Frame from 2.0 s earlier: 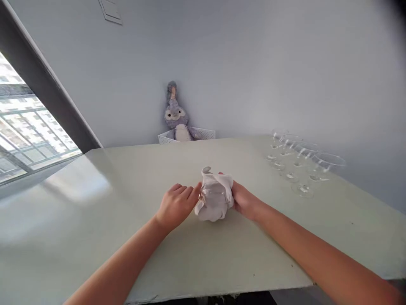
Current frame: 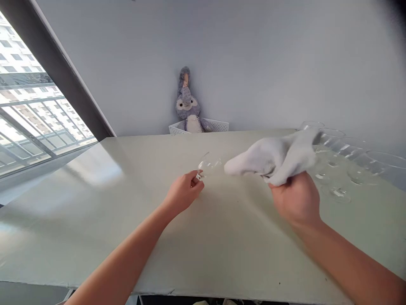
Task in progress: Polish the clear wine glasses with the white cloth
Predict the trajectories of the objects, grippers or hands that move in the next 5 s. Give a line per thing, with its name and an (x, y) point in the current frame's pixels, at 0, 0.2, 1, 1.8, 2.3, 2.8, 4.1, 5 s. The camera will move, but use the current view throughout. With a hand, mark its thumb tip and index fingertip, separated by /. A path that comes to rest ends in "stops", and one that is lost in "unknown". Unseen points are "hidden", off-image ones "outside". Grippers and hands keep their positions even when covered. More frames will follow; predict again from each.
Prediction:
white cloth: (279, 158) (249, 171) (222, 173) (217, 184) (273, 143) (234, 181) (235, 207) (256, 213)
clear wine glass: (208, 167) (219, 177) (219, 195) (214, 205) (231, 183) (215, 167) (199, 170) (213, 172)
left hand: (201, 182)/(202, 189) (213, 188)/(220, 191) (222, 204)/(234, 191) (213, 197)/(227, 182) (217, 199)/(223, 171) (223, 190)/(211, 159) (189, 160)/(203, 159) (202, 166)/(213, 163)
right hand: (274, 168)/(260, 165) (239, 188)/(232, 166) (226, 194)/(218, 201) (224, 197)/(219, 204) (276, 151)/(275, 167) (230, 179)/(222, 187) (229, 205)/(220, 191) (264, 161)/(240, 170)

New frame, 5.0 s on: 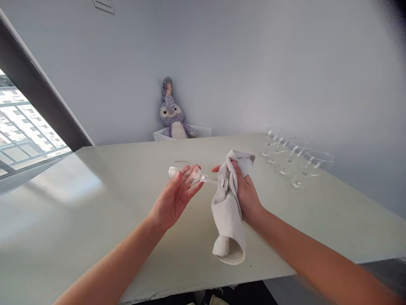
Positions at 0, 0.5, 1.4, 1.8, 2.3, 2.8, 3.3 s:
white cloth: (228, 208) (261, 259) (311, 260) (339, 282) (267, 243) (227, 211) (218, 171)
clear wine glass: (192, 175) (223, 163) (341, 183) (333, 185) stops
left hand: (181, 171)/(191, 167) (230, 172)/(219, 143) (368, 192)/(327, 170) (338, 178)/(315, 165) (259, 226)/(259, 221) (220, 216)/(208, 194) (182, 181)/(188, 185)
right hand: (232, 162)/(215, 172) (225, 215)/(212, 229) (322, 289)/(303, 275) (327, 229)/(311, 248) (311, 197)/(276, 203) (251, 186)/(243, 182) (238, 166)/(234, 164)

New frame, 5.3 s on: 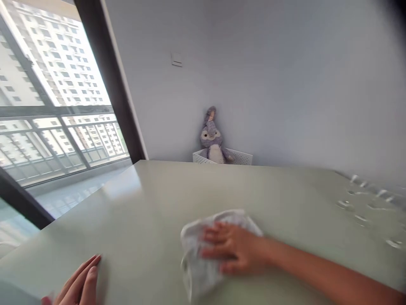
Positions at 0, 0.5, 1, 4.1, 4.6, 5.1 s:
white cloth: (213, 247) (181, 182) (156, 252) (238, 304) outside outside
right hand: (223, 264)/(203, 248) (169, 191)/(169, 182) (152, 282)/(133, 268) outside/(214, 290) unknown

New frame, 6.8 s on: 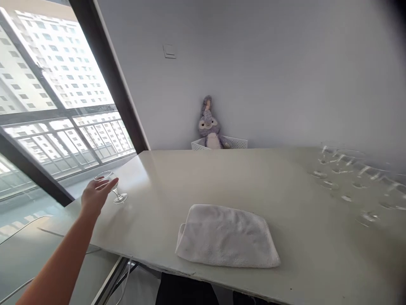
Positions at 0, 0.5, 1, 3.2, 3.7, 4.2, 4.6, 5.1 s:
clear wine glass: (388, 199) (388, 199) (379, 192) (128, 174) stops
clear wine glass: (362, 180) (362, 180) (362, 180) (362, 180) (362, 180) (366, 177) (346, 173) (220, 199)

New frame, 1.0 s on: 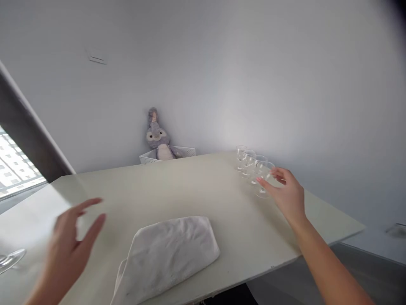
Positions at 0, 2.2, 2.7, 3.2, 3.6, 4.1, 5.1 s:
clear wine glass: (264, 177) (20, 225) stops
clear wine glass: (257, 168) (257, 168) (257, 168) (259, 168) (248, 169) (162, 217) (49, 196)
left hand: (102, 215)/(99, 200) (27, 208)/outside unknown
right hand: (259, 179)/(270, 172) (193, 201)/(196, 184) (259, 175)/(269, 164) (253, 166)/(269, 158) (238, 168)/(246, 159) (143, 242)/(148, 206) (170, 224)/(168, 211)

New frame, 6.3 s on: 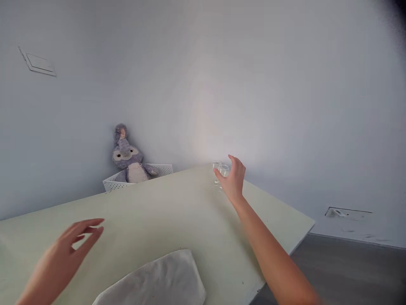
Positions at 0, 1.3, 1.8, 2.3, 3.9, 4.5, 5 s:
clear wine glass: (223, 175) (20, 228) outside outside outside stops
clear wine glass: (216, 171) hidden hidden hidden (179, 164) (28, 217) (21, 230)
left hand: (106, 230)/(107, 225) (129, 259)/(136, 246) (128, 260)/(113, 269) (129, 260)/(122, 262) (123, 253)/(132, 248) (123, 256)/(126, 255) (128, 254)/(113, 265)
right hand: (217, 170)/(227, 157) outside/(11, 214) outside outside (172, 160)/(179, 153) (2, 218)/(28, 195) (1, 222)/(17, 209)

